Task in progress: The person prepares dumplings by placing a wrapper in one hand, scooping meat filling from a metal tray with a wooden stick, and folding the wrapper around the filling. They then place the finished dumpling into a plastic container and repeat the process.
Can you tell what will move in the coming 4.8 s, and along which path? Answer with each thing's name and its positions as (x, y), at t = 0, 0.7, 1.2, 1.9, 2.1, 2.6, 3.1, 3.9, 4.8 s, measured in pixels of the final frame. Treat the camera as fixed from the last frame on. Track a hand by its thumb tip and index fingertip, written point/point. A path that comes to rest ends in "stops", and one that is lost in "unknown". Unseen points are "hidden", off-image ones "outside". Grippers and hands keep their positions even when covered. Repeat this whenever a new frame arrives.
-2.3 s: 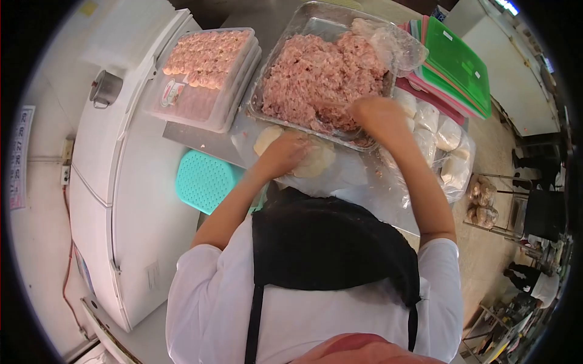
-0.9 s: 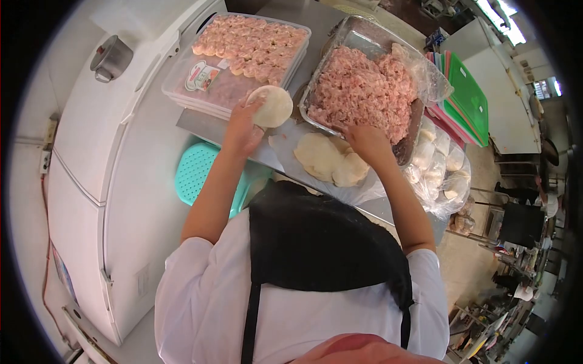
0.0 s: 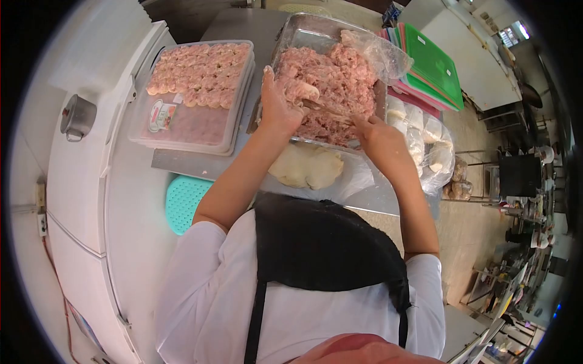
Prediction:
wooden spreading stick: (330, 112) (373, 112) (357, 111) (378, 125) (369, 120) (319, 122) (252, 118) (329, 137) (357, 110)
round dumpling wrapper: (297, 96) (343, 102) (326, 104) (348, 114) (338, 116) (274, 110) (201, 113) (177, 102) hidden
left hand: (269, 70)/(300, 73) (358, 120)/(356, 95) (340, 116)/(328, 99) (359, 135)/(360, 105) (347, 130)/(347, 107) (290, 136)/(293, 100) (209, 136)/(213, 106) (179, 102)/(171, 80) (281, 157)/(281, 146)
right hand: (360, 132)/(358, 120) (401, 135)/(392, 121) (379, 123)/(375, 113) (399, 140)/(391, 129) (394, 136)/(391, 124) (345, 139)/(342, 121) (276, 138)/(278, 121) (336, 161)/(337, 152) (381, 118)/(380, 113)

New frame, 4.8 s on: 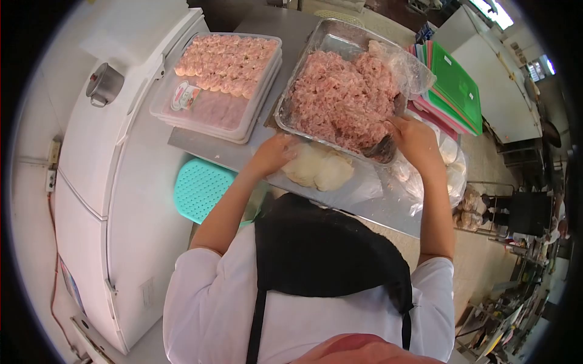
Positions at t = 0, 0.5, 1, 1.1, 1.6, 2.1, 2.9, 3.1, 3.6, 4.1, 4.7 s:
wooden spreading stick: (372, 116) (375, 151) (329, 255) (327, 267) (315, 318) (314, 341) (331, 325) (326, 309) (301, 244) (340, 153) (326, 123)
round dumpling wrapper: (293, 155) (293, 148) (263, 160) (261, 181) (292, 303) (299, 337) (280, 318) (271, 299) (227, 222) (253, 173) (265, 141)
left hand: (293, 153)/(295, 143) (291, 143)/(293, 137) (249, 150)/(260, 144) (250, 175)/(260, 165) (282, 300)/(296, 288) (290, 337)/(300, 328) (265, 317)/(278, 306) (256, 296)/(268, 284) (218, 221)/(226, 205) (246, 170)/(256, 156) (258, 139)/(257, 127)
right hand: (395, 127)/(394, 123) (383, 174)/(381, 163) (329, 283)/(320, 272) (326, 295)/(318, 284) (319, 339)/(320, 328) (321, 356)/(325, 348) (335, 341)/(341, 332) (330, 328)/(337, 318) (310, 269)/(317, 256) (358, 176)/(361, 174) (335, 133)/(337, 134)

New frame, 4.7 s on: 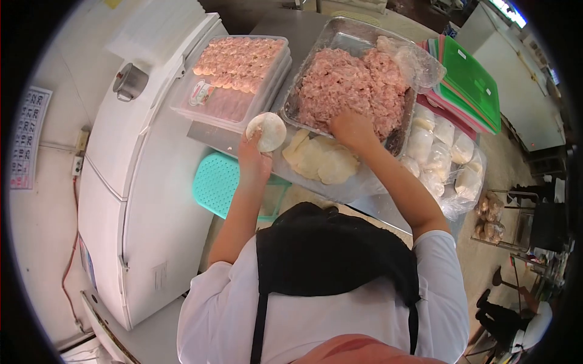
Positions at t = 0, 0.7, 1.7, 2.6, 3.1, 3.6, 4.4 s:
wooden spreading stick: (329, 116) (342, 93) (348, 87) (373, 119) (368, 116) (366, 120) (322, 126)
round dumpling wrapper: (266, 132) (310, 92) (311, 61) (330, 91) (333, 101) (331, 110) (231, 99)
left hand: (258, 129)/(259, 119) (286, 80)/(306, 77) (317, 66)/(321, 51) (336, 105)/(337, 83) (342, 115)/(340, 93) (339, 128)/(339, 103) (235, 113)/(231, 96)
right hand: (338, 125)/(341, 127) (359, 107)/(355, 109) (370, 114)/(369, 100) (404, 137)/(404, 132) (391, 133)/(388, 123) (397, 135)/(394, 124) (330, 141)/(333, 135)

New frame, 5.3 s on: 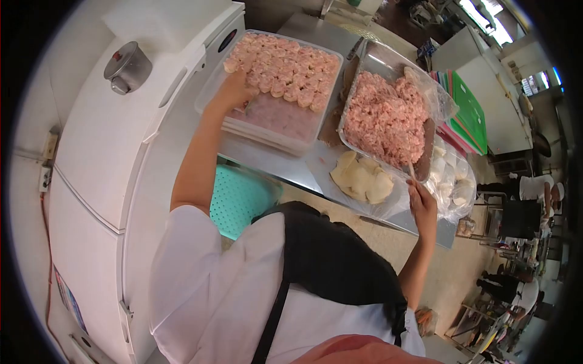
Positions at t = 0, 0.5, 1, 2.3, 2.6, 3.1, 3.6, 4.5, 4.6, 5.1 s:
wooden spreading stick: (410, 169) (380, 137) (396, 135) (409, 127) (389, 133) (403, 140) (416, 139) (422, 138) (408, 136) (424, 150)
round dumpling wrapper: hidden (359, 168) (344, 161) (375, 119) (378, 114) (381, 119) (395, 127) (398, 123) (394, 127) (403, 140)
left hand: (254, 90)/(253, 61) (354, 156)/(354, 145) (342, 157)/(341, 151) (366, 97)/(379, 105) (359, 82)/(382, 95) (364, 89)/(384, 103) (387, 96)/(396, 102) (405, 136)/(398, 122) (399, 139)/(392, 125) (404, 150)/(409, 131)
right hand: (411, 188)/(409, 184) (393, 144)/(397, 149) (406, 137)/(408, 140) (416, 141)/(413, 134) (397, 148)/(396, 142) (416, 158)/(416, 152) (433, 161)/(431, 152) (436, 155)/(433, 144) (425, 155)/(422, 144) (440, 165)/(436, 157)

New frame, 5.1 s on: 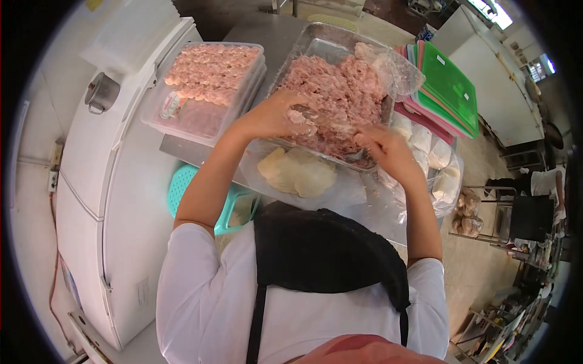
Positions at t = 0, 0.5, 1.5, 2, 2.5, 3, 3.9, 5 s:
wooden spreading stick: (333, 126) (256, 116) (272, 131) (282, 152) (301, 102) (266, 78) (356, 155) (315, 148)
round dumpling wrapper: (302, 117) (230, 106) (161, 98) (175, 90) hidden hidden hidden hidden
round dumpling wrapper: hidden hidden hidden hidden hidden hidden (323, 175) (247, 109)
left hand: (305, 130)/(312, 106) (240, 125)/(248, 102) (162, 105)/(163, 91) (175, 90)/(173, 71) (175, 77)/(180, 57) (380, 166)/(404, 164) (319, 187)/(327, 178) (237, 100)/(247, 95)
right hand: (360, 141)/(359, 133) (293, 132)/(287, 116) (275, 150)/(284, 139) (282, 174)/(291, 167) (316, 130)/(319, 116) (289, 105)/(291, 88) (376, 150)/(378, 151) (328, 149)/(333, 155)

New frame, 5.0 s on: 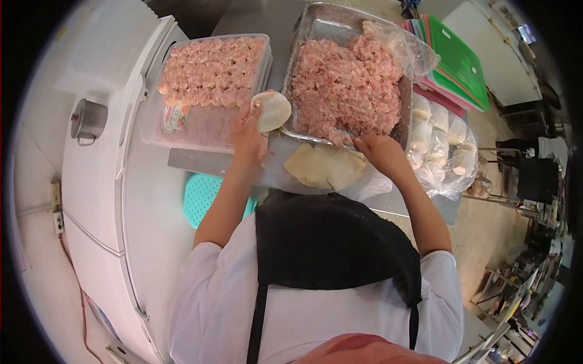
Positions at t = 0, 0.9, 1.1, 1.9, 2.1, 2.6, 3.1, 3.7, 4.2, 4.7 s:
wooden spreading stick: (346, 142) (370, 145) (363, 144) (381, 115) (378, 115) (384, 129) (368, 105) (386, 107) (399, 112) (388, 123)
round dumpling wrapper: (271, 111) (294, 90) (291, 97) (340, 101) (344, 98) (360, 114) (333, 96) (345, 98) (354, 101) (357, 101)
left hand: (258, 103)/(267, 94) (269, 79)/(290, 73) (272, 87)/(289, 80) (310, 75)/(340, 78) (327, 71)/(346, 69) (371, 137)/(372, 111) (347, 109)/(339, 95) (358, 114)/(348, 93) (367, 123)/(359, 84) (365, 118)/(361, 92)
right hand: (361, 143)/(365, 148) (396, 148)/(398, 149) (385, 151)/(392, 156) (414, 138)/(410, 124) (408, 139)/(403, 125) (415, 147)/(406, 137) (397, 123)/(394, 112) (417, 130)/(414, 116) (425, 135)/(417, 126) (407, 137)/(398, 141)

